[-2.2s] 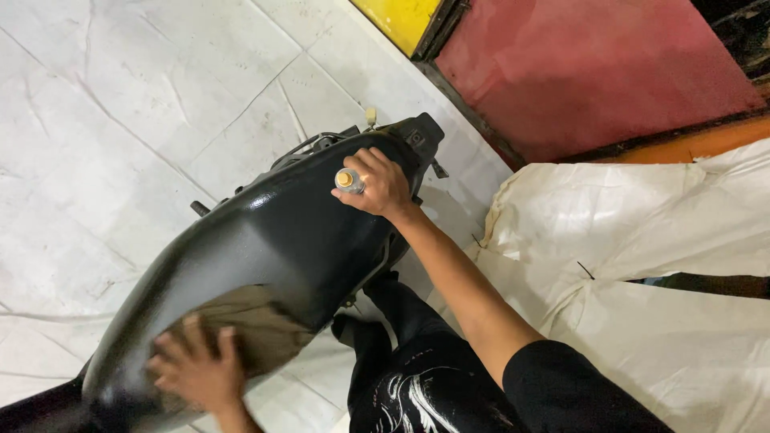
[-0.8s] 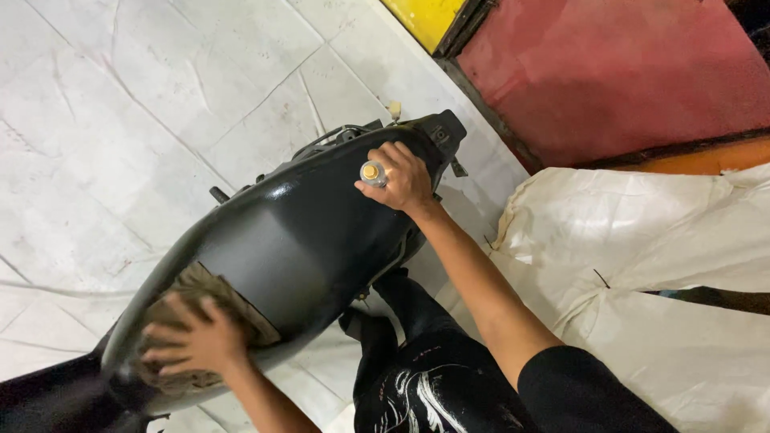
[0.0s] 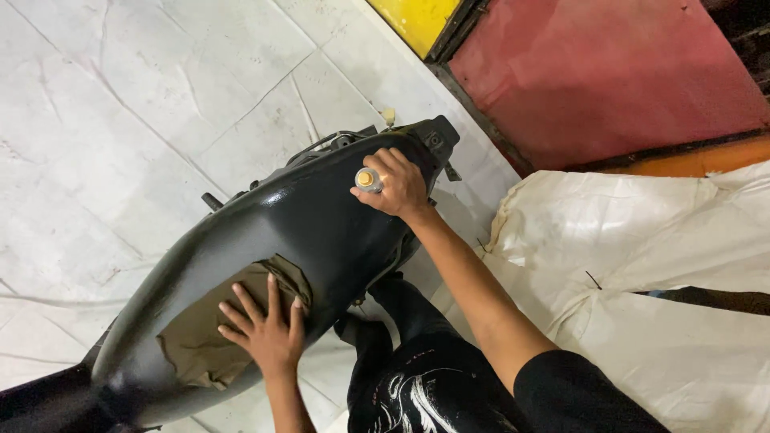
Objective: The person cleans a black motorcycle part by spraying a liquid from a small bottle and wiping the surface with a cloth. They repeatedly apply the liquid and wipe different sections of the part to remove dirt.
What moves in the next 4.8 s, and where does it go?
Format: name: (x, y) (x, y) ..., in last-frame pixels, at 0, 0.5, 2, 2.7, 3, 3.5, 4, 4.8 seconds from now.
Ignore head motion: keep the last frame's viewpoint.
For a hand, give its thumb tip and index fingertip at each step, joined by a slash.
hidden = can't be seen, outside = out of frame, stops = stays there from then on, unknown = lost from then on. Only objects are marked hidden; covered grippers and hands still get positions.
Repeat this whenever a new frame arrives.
olive-brown cloth: (231, 322) (215, 333) (206, 323) (203, 326) (237, 319) (259, 309) (262, 295) (256, 281)
left hand: (300, 303)/(270, 279) (279, 301)/(243, 283) (210, 299)/(179, 289) (251, 292)/(230, 266) (219, 309)/(204, 286) (287, 291)/(270, 267) (322, 274)/(314, 247) (276, 264)/(249, 242)

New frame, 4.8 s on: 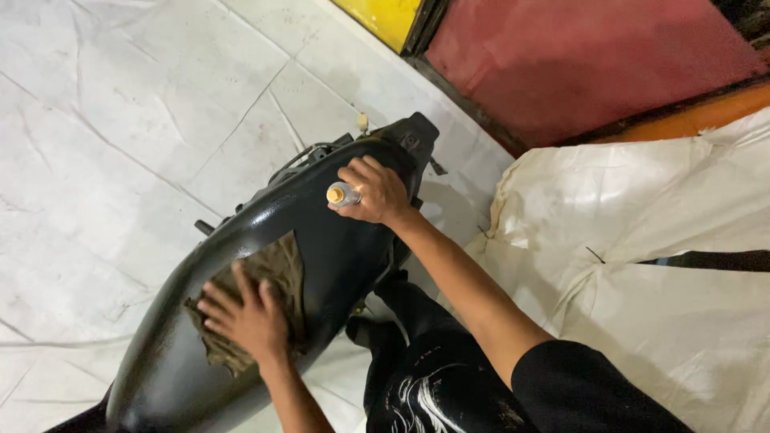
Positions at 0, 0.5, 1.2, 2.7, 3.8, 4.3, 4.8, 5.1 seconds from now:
olive-brown cloth: (253, 303) (249, 294) (242, 306) (281, 299) (259, 308) (253, 318) (237, 340) (225, 343)
left hand: (270, 284)/(240, 266) (251, 300)/(217, 292) (259, 296)/(220, 288) (280, 309)/(259, 288) (299, 298)/(271, 277) (328, 290)/(300, 265) (321, 292)/(277, 271) (238, 334)/(193, 338)

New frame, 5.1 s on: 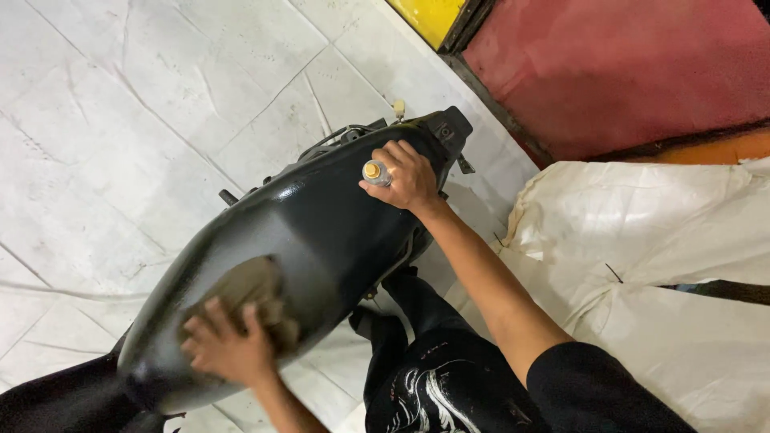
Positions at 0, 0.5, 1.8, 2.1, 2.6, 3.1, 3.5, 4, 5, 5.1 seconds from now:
olive-brown cloth: (241, 313) (264, 305) (195, 345) (238, 334) (236, 345) (198, 356) (246, 321) (289, 301) (304, 260) (311, 254)
left hand: (254, 306)/(211, 303) (302, 292)/(281, 272) (189, 334)/(156, 339) (313, 316)/(283, 296) (312, 307)/(278, 296) (257, 310)/(234, 296) (249, 307)/(214, 299) (304, 295)/(271, 279) (382, 249)/(377, 223) (385, 243)/(385, 219)

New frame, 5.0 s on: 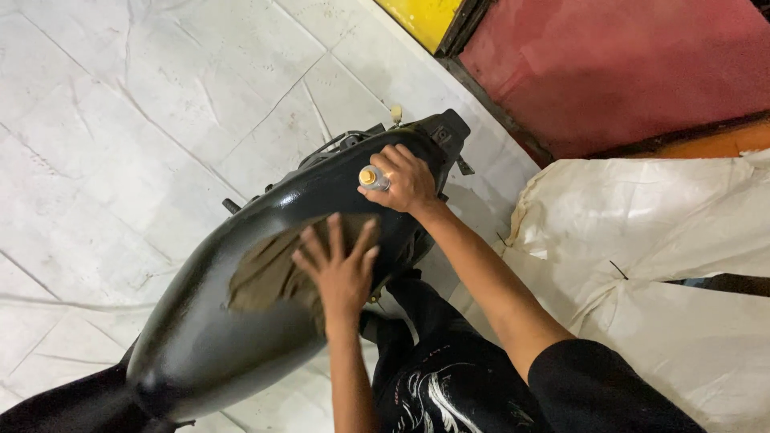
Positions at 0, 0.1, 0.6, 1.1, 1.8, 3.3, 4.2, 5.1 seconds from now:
olive-brown cloth: (301, 265) (307, 258) (302, 252) (287, 275) (281, 293) (300, 280) (250, 320) (305, 269)
left hand: (379, 251)/(374, 226) (381, 245)/(381, 221) (381, 246)/(381, 219) (337, 259)/(309, 237) (352, 266)/(323, 239) (351, 270)/(332, 245) (311, 286)/(279, 270) (371, 267)/(361, 239)
right hand: (359, 190)/(374, 167) (357, 190)/(373, 166) (356, 188)/(372, 164) (359, 184)/(371, 161) (359, 186)/(369, 161) (356, 190)/(372, 167) (356, 191)/(367, 169) (350, 204)/(367, 180)

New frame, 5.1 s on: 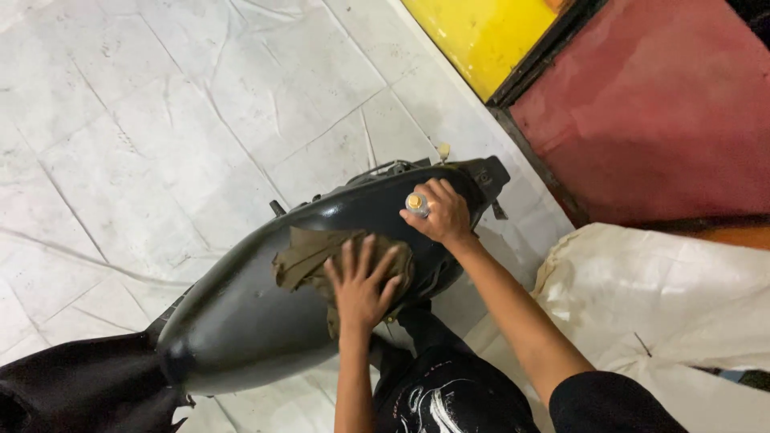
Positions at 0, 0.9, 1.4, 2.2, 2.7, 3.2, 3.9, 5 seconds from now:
olive-brown cloth: (340, 267) (264, 311) (291, 298) (263, 302) (270, 303) (272, 290) (257, 318) (281, 299)
small clear spray bottle with yellow nozzle: (419, 204) (403, 219) (397, 217) (395, 216) stops
left hand: (401, 278)/(398, 250) (295, 287)/(265, 278) (296, 285)/(266, 277) (324, 271)/(306, 251) (288, 287)/(259, 272) (278, 286)/(257, 266) (256, 305)/(229, 296) (314, 274)/(281, 261)
right hand: (398, 215)/(416, 196) (396, 222)/(411, 202) (390, 221)/(405, 201) (389, 224)/(401, 204) stops

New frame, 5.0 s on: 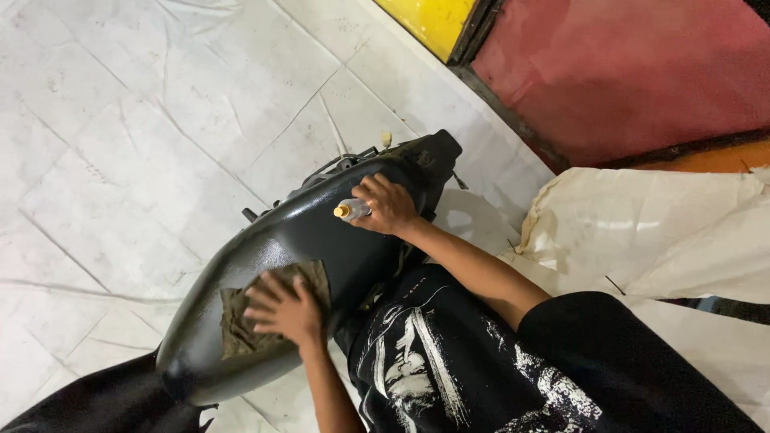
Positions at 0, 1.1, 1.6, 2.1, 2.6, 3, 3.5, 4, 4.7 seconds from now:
left hand: (299, 278)/(265, 273) (274, 286)/(250, 274) (274, 292)/(245, 285) (290, 296)/(263, 282) (306, 288)/(289, 270) (338, 285)/(322, 263) (319, 278)/(297, 260) (295, 290)/(266, 278) (325, 295)/(296, 280)

